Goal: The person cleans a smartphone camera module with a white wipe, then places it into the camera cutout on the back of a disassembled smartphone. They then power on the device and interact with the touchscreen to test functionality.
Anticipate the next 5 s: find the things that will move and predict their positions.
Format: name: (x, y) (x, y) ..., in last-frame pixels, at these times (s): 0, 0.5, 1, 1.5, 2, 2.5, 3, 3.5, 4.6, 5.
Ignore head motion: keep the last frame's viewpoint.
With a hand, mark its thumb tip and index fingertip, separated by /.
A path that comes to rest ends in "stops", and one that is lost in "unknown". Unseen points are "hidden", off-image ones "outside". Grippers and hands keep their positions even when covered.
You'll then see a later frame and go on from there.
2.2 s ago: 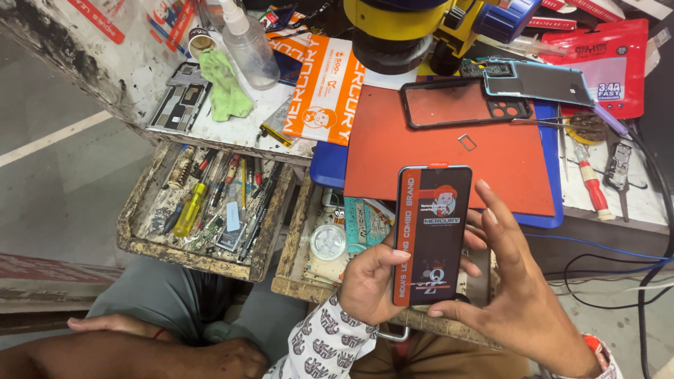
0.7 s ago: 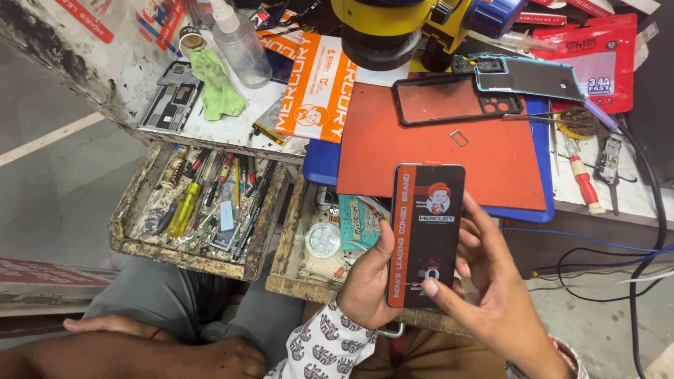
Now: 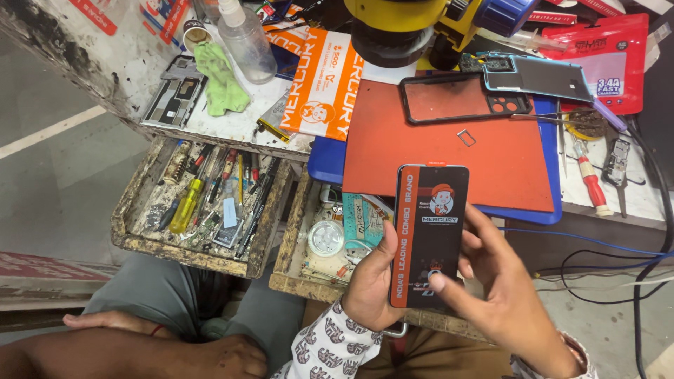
left hand: (381, 218)/(451, 213) (392, 223)/(460, 221) (393, 223)/(456, 228) (370, 216)/(441, 218) (382, 222)/(446, 230) (380, 219)/(444, 231) (388, 224)/(455, 232) (380, 220)/(442, 229) (381, 221)/(442, 223) (387, 225)/(445, 223)
right hand: (436, 277)/(457, 200) (490, 196)/(458, 206) (440, 251)/(443, 221) (443, 300)/(452, 247) (455, 265)/(454, 206) (440, 332)/(432, 287) (468, 254)/(478, 188) (436, 333)/(424, 292) (434, 320)/(424, 276) (438, 292)/(431, 241)

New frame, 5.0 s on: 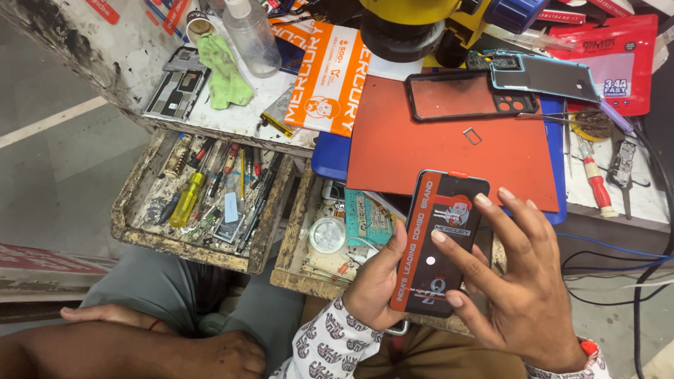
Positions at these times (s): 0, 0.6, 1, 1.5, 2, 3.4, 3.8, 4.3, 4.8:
smartphone with orange-branded screen film: (439, 243) (438, 243) (435, 240) (430, 237) (429, 238) stops
left hand: (393, 221)/(451, 220) (387, 218)/(455, 224) (384, 218)/(455, 224) (377, 214)/(453, 227) stops
right hand: (444, 290)/(438, 239) (447, 292)/(445, 235) (454, 299)/(456, 241) (416, 305)/(429, 255) (439, 310)/(457, 265) (411, 317)/(423, 273) (434, 301)/(451, 259) (454, 306)/(476, 265) (454, 302)/(476, 262)

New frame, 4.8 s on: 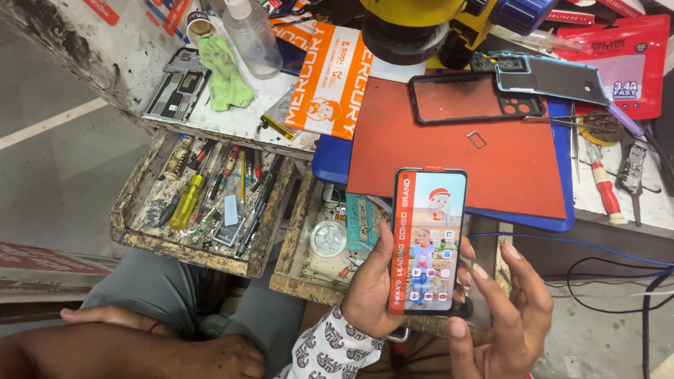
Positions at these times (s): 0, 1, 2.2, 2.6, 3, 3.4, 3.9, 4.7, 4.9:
right hand: (457, 310)/(480, 269) (423, 316)/(439, 269) (433, 307)/(451, 265) (426, 310)/(442, 263) (423, 309)/(435, 264) (421, 313)/(432, 268) (407, 328)/(416, 275) (424, 318)/(440, 268) (434, 314)/(451, 269)

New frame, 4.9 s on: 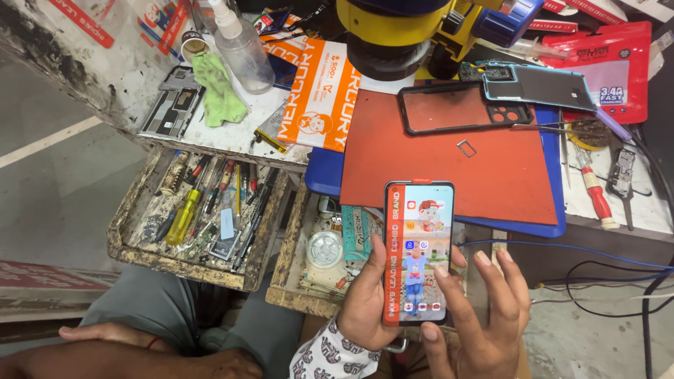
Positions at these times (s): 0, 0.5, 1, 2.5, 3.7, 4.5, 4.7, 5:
smartphone with orange-branded screen film: (418, 253) (415, 246) (409, 245) (410, 249) (411, 250) (408, 247) stops
left hand: (369, 232)/(440, 230) (367, 226)/(439, 225) (361, 225)/(431, 225) stops
right hand: (425, 319)/(441, 274) (434, 321)/(447, 283) (411, 323)/(418, 282) (438, 318)/(446, 280) (435, 316)/(446, 278) (444, 333)/(437, 306) (448, 334)/(437, 312) (439, 328)/(427, 307)

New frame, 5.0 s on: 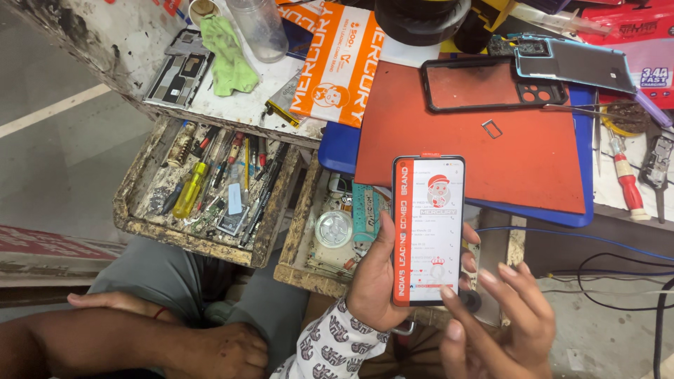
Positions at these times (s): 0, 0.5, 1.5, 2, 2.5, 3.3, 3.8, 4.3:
left hand: (377, 208)/(453, 207) (375, 207)/(453, 205) (380, 218)/(448, 216) (378, 217)/(451, 214) (375, 214)/(452, 212) (375, 213)/(454, 216) (373, 213)/(450, 215) (377, 221)/(446, 221)
right hand: (456, 317)/(446, 295) (470, 315)/(459, 293) (427, 286)/(456, 237) (423, 293)/(447, 245) (418, 301)/(436, 257) (417, 315)/(426, 272) (438, 304)/(453, 263) (393, 307)/(403, 259)

